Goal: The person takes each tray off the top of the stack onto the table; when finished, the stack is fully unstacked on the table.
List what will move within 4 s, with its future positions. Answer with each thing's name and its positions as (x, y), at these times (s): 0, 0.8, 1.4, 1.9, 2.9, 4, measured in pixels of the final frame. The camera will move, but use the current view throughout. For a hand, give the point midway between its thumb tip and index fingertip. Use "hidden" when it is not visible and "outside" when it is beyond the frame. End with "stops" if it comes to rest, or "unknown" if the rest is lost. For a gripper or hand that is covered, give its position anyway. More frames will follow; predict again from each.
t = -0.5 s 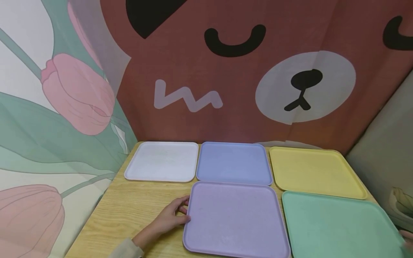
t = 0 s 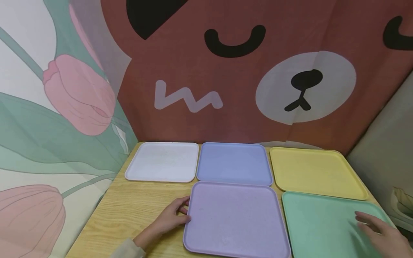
purple plastic tray: (235, 217) (235, 217) (235, 218) (233, 218) (222, 217) (182, 216)
left hand: (192, 208) (193, 207) (192, 207) (191, 207) (180, 203) (143, 202)
right hand: (354, 219) (298, 209) (285, 214) (283, 217) (281, 220) (281, 221)

